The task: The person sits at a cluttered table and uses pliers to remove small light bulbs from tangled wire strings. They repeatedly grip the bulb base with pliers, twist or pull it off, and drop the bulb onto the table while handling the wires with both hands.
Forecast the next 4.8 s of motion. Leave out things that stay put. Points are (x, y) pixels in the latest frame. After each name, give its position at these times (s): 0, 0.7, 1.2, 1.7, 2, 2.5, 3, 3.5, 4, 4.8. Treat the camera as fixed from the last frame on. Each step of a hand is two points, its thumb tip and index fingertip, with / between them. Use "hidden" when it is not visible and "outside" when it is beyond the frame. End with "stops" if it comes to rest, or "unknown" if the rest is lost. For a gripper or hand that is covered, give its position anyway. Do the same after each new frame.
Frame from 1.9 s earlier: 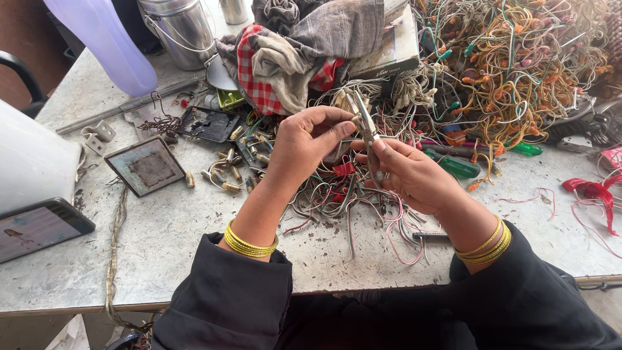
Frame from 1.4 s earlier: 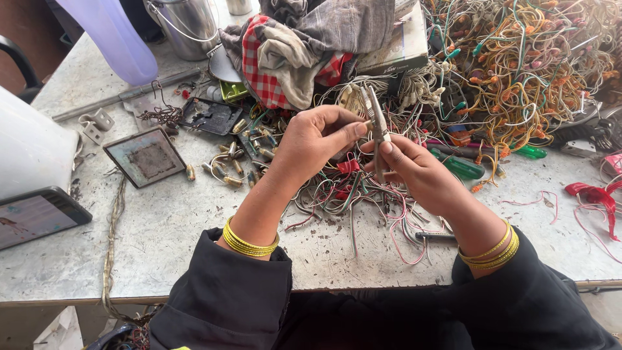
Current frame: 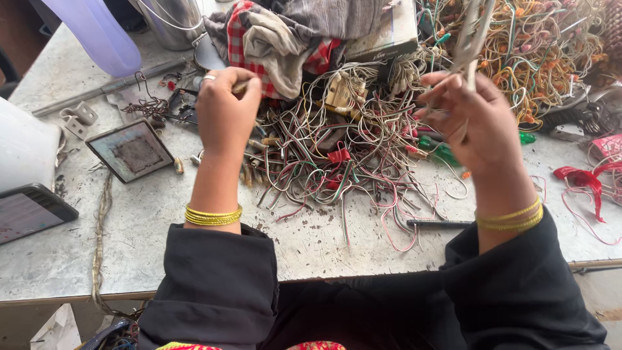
metal long-nose pliers: (468, 53) (422, 85) (439, 80) (459, 61) (387, 122) (441, 67) (322, 132) (318, 127) (319, 125) (332, 116)
short wire piece with bulb: hidden hidden hidden (445, 84) (381, 133) (318, 67) (269, 53) (271, 72) (282, 81) (318, 122)
left hand: (255, 80)/(251, 80) (308, 103)/(305, 94) (330, 112)/(328, 106) (368, 129)/(369, 121) (379, 109)/(380, 149) (325, 81)/(335, 74) (285, 54)/(282, 36) (284, 57)/(285, 46) (293, 67)/(292, 56) (321, 95)/(322, 86)
right hand: (457, 82)/(445, 84) (402, 115)/(419, 115) (443, 89)/(438, 99) (458, 88)/(449, 92) (399, 159)/(388, 148) (431, 109)/(420, 98) (340, 170)/(308, 150) (340, 163)/(312, 149) (346, 147)/(324, 147) (351, 136)/(325, 126)

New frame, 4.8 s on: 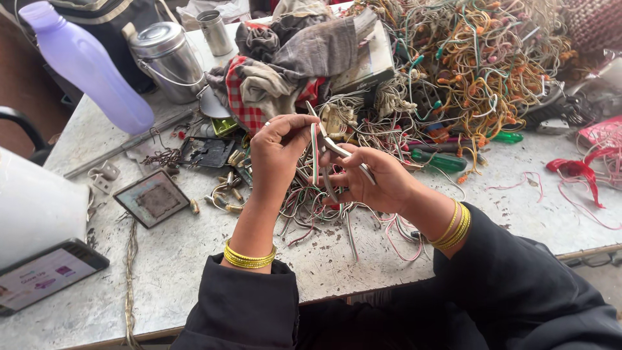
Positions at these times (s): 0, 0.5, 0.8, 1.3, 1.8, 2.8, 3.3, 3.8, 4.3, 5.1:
metal long-nose pliers: (327, 144) (327, 131) (330, 126) (337, 130) (338, 140) (339, 139) (340, 136) (336, 129) (349, 130) (358, 125)
short wire piece with bulb: (315, 151) (346, 160) (340, 158) (358, 159) (298, 126) (323, 151) (330, 150) (324, 124) (334, 133) (348, 147)
left hand: (314, 127)/(314, 119) (319, 131)/(308, 117) (321, 133)/(313, 122) (325, 137)/(322, 128) (289, 115)/(290, 109) (323, 123)/(320, 137) (325, 127)/(324, 134) (312, 119)/(321, 115) (329, 120)/(320, 117) (347, 113)/(344, 108)
right hand: (346, 159)/(322, 153) (346, 144)/(336, 153) (344, 141)/(349, 138) (337, 148)/(343, 166) (342, 151)/(339, 147) (343, 151)/(343, 148) (349, 148)/(350, 150) (353, 168)/(343, 139) (359, 143)/(343, 140) (363, 150)/(340, 142)

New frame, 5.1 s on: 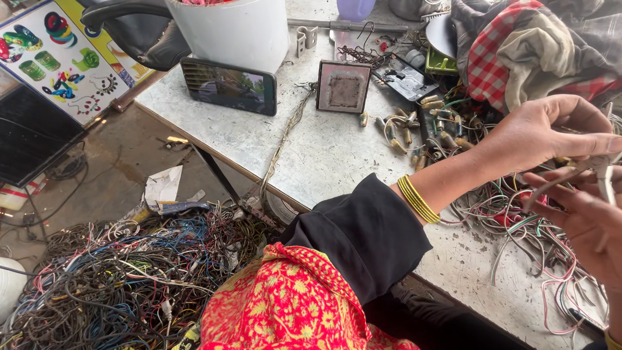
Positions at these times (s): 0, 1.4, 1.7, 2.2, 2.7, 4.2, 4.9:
metal long-nose pliers: (603, 168) (608, 172) (620, 169) (619, 166) outside (614, 160) (599, 163)
short wire piece with bulb: (559, 180) (582, 166) (588, 170) (605, 152) (614, 152) hidden (578, 164)
left hand: (607, 148)/(595, 138) (604, 150)/(602, 144) (619, 155)/(603, 148) (615, 157)/(604, 140) (618, 172)/(610, 151) (596, 149)/(595, 140) (589, 151)/(584, 143)
right hand: (578, 197)/(552, 169) (597, 184)/(581, 210) (582, 179)/(577, 193) (573, 175)/(575, 191) (584, 173)/(576, 204) (594, 178)/(574, 184) (593, 187)/(568, 173)

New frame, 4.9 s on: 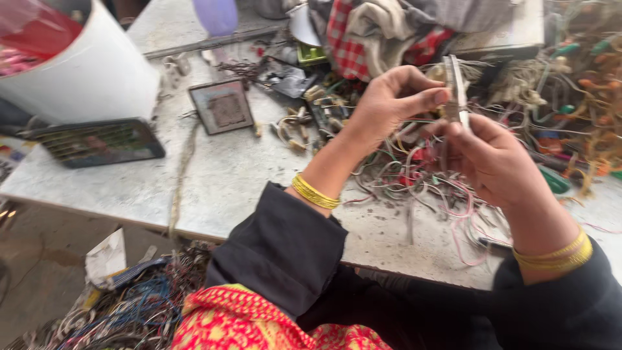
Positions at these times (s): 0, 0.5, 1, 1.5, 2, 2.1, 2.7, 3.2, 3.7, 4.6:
metal long-nose pliers: (457, 102) (478, 97) (464, 95) (460, 104) (463, 95) (471, 91) (483, 97) (476, 96) (485, 93) (483, 93)
short wire piece with bulb: (439, 109) (454, 107) (449, 103) (444, 98) (447, 104) (447, 105) (449, 112) (454, 112) (453, 114) (451, 117)
left hand: (441, 95)/(439, 89) (447, 95)/(454, 91) (433, 88)/(440, 82) (438, 99)/(437, 94) (446, 106)/(440, 99) (448, 102)/(445, 96) (455, 96)/(458, 94) (464, 100)/(454, 82) (461, 83)/(459, 106) (462, 95)/(463, 102)
right hand: (459, 124)/(441, 118) (479, 116)/(482, 160) (474, 131)/(444, 108) (468, 135)/(443, 111) (465, 119)/(450, 138) (471, 117)/(459, 140) (494, 113)/(503, 162) (461, 116)/(463, 138) (470, 114)/(466, 133) (486, 118)/(487, 157)

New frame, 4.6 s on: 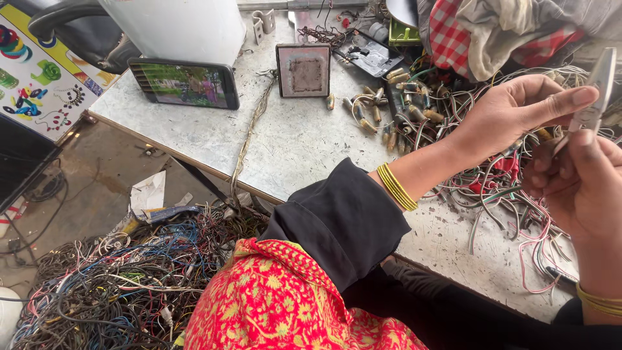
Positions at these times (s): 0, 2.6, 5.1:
left hand: (574, 109)/(567, 117) (422, 61)/(416, 52) (517, 89)/(520, 77)
right hand: (586, 140)/(571, 183) outside/(618, 146) (582, 128)/(574, 134)

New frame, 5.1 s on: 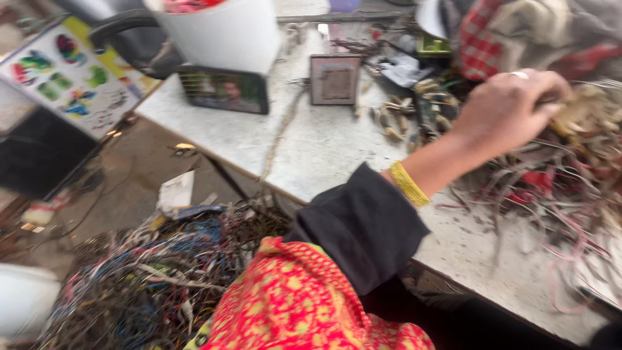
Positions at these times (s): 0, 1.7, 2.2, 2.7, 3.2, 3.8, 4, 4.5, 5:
metal long-nose pliers: hidden hidden (610, 139) (580, 133) (590, 132) (604, 132) (599, 127) (599, 131) (611, 130)
short wire piece with bulb: hidden hidden (564, 76) (552, 63) (562, 58) (576, 52) (619, 54) outside (601, 117)
left hand: (555, 103)/(559, 91) (540, 163)/(551, 153) (568, 74)/(574, 53) (564, 59)/(554, 60) (593, 157)/(599, 131) (561, 69)/(558, 57) (573, 80)/(574, 70) (569, 119)/(574, 105) (590, 127)/(595, 107)
right hand: outside/(620, 152) outside (600, 171)/(564, 165) (554, 184)/(534, 154) (597, 164)/(581, 159) (579, 162)/(565, 136) (579, 165)/(569, 136) (582, 167)/(565, 142) (608, 154)/(569, 168)

